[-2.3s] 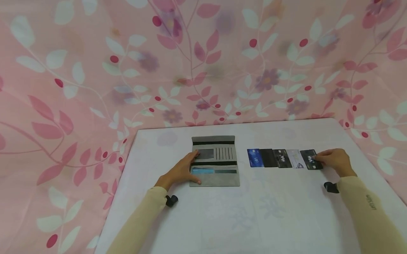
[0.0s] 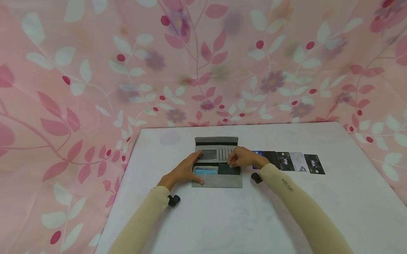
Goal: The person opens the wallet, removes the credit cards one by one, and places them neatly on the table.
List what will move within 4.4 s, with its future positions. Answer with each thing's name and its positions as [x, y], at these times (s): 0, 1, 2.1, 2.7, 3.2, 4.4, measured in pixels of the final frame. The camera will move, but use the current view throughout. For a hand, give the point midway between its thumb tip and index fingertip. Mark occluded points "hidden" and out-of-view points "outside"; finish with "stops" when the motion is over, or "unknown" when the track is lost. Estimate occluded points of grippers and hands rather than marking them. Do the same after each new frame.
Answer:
plain black card: [229, 169] [254, 167] [261, 184] [255, 177] stops
right hand: [229, 166] [260, 165] [266, 177] [262, 171] [218, 162] [203, 168]

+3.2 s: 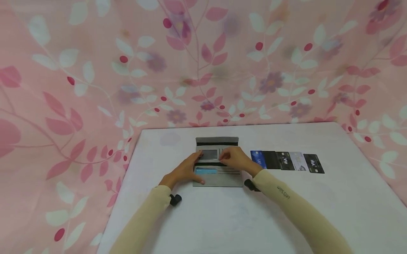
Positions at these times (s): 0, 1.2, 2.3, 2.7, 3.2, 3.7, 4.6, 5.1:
black VIP card: hidden hidden hidden hidden hidden [208, 165] [208, 160] [216, 151]
right hand: [219, 162] [204, 167] [204, 169] [203, 169] [203, 168] [200, 167] [212, 157] [221, 148]

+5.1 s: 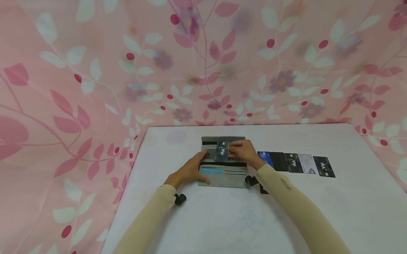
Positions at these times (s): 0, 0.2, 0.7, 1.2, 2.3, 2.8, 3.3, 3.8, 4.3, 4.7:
black VIP card: [222, 151] [232, 152] [266, 165] [286, 183] stops
right hand: [227, 148] [238, 148] [271, 161] [290, 177] [285, 182] [248, 162] [215, 164] [211, 169] stops

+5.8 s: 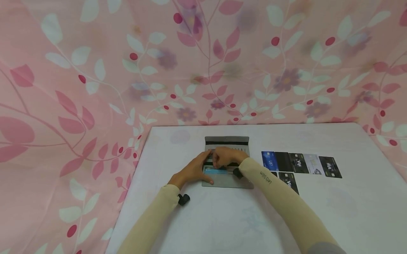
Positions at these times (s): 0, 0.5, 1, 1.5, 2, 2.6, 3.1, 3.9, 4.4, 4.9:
black VIP card: [216, 167] [218, 162] [247, 159] [283, 170] [312, 186] [309, 187] stops
right hand: [215, 168] [220, 156] [252, 156] [287, 167] [315, 184] [313, 189] [303, 180] [216, 172] [216, 172] [216, 166]

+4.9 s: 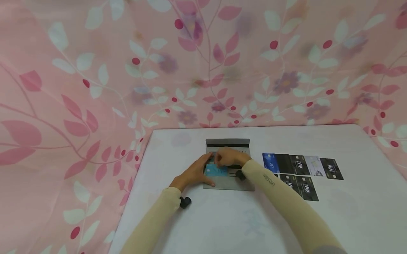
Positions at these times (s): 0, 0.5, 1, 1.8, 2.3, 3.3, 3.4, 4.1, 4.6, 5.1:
light blue card: [217, 169] [221, 160] [242, 161] [307, 179] [325, 191] stops
right hand: [216, 168] [222, 158] [245, 158] [313, 178] [332, 193] unknown

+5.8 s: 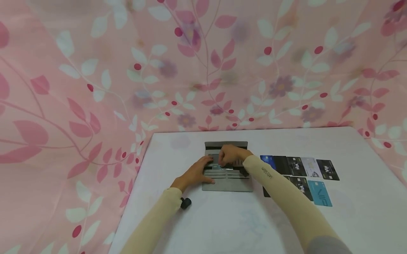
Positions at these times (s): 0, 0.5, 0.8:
black VIP card: [222, 167] [223, 162] [224, 158]
right hand: [220, 166] [222, 157] [224, 153]

